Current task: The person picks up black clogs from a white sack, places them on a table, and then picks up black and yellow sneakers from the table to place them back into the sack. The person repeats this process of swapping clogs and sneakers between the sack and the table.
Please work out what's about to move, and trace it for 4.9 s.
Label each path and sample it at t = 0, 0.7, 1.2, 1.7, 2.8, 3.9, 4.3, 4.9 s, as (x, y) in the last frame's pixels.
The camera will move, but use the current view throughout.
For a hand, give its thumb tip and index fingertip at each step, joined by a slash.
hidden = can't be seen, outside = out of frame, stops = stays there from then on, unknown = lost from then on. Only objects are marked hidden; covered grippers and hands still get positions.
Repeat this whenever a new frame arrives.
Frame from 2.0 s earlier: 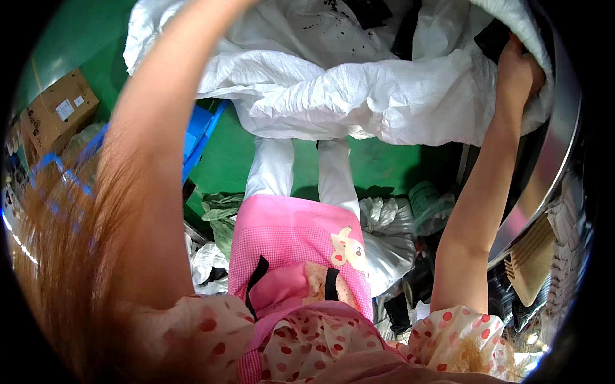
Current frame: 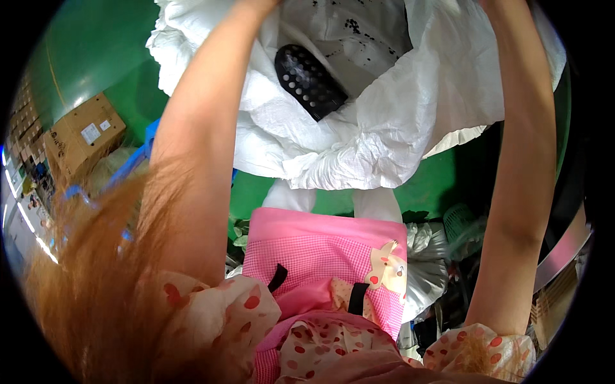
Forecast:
white woven sack: (351, 96) (342, 106) (346, 111) (334, 110) (369, 109) (334, 129) (349, 130) (351, 121)
black perforated clog: hidden hidden (441, 26) (393, 73) (486, 113) (398, 80) (423, 100) (456, 80)
black perforated clog: hidden hidden (274, 14) (313, 103) hidden (307, 89) (355, 108) (338, 93)
left hand: outside outside outside (270, 92)/(309, 78) (407, 86)/(404, 82) (303, 102)/(293, 82) (339, 88)/(323, 68) (311, 85)/(306, 73)

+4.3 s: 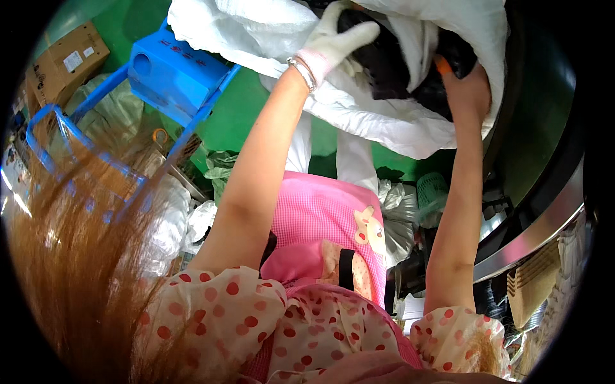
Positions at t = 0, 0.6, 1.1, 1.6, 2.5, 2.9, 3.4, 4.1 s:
black perforated clog: (444, 72) (477, 67) (473, 69) (466, 64) (466, 70) (456, 70) (450, 67) (421, 60)
black perforated clog: (377, 58) (362, 38) (353, 38) (350, 30) (340, 33) (343, 32) (349, 33) hidden
left hand: (371, 33)/(354, 9) (339, 21)/(331, 9) outside (374, 41)/(347, 15) (324, 38)/(316, 11) (326, 37)/(305, 22) (304, 8)/outside outside
right hand: (437, 57)/(473, 55) (479, 50)/(502, 55) (473, 54)/(492, 62) (467, 49)/(493, 47) (471, 57)/(484, 53) (468, 57)/(468, 47) (462, 55)/(462, 41) (411, 44)/(421, 20)

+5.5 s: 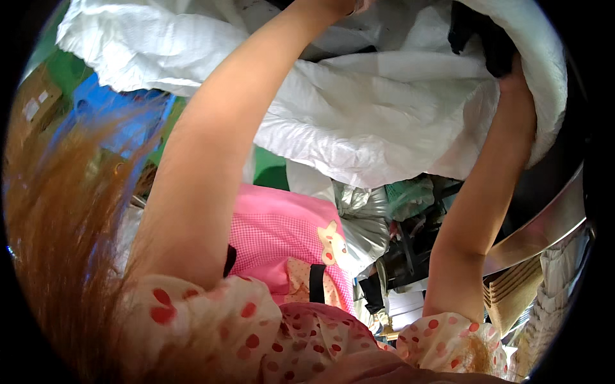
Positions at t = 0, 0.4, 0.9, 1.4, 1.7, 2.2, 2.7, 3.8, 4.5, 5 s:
black perforated clog: hidden hidden hidden hidden hidden hidden hidden (492, 281) (490, 251) (501, 318)
black perforated clog: hidden (312, 15) (313, 16) (316, 31) (246, 42) (31, 198) hidden (444, 358) (485, 355) (501, 336)
black perforated clog: hidden hidden hidden hidden hidden hidden hidden (460, 352) (502, 337) (508, 332)
left hand: outside outside (292, 7)/outside (290, 14)/outside (123, 4)/outside unknown

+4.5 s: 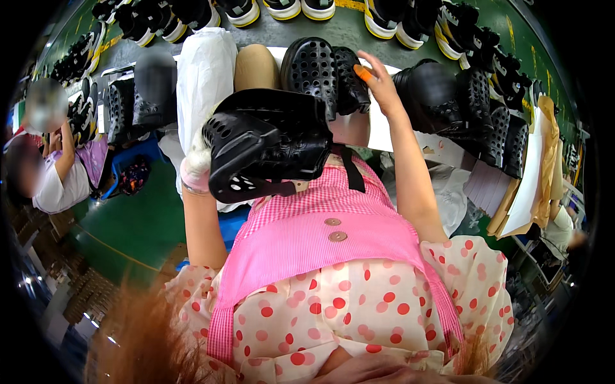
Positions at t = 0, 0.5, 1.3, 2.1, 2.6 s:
black perforated clog: (264, 168) (292, 121) (308, 88) (314, 79) (298, 86)
black perforated clog: (269, 134) (315, 89) (392, 79) (382, 80) (325, 74)
left hand: (215, 163)/(232, 109) (261, 123)/(263, 72) (315, 63)/(316, 52) (318, 70)/(287, 32) (289, 56)/(287, 49)
right hand: (358, 67)/(362, 53) (346, 108)/(321, 73) (405, 84)/(414, 54) (395, 85)/(404, 58) (328, 114)/(335, 63)

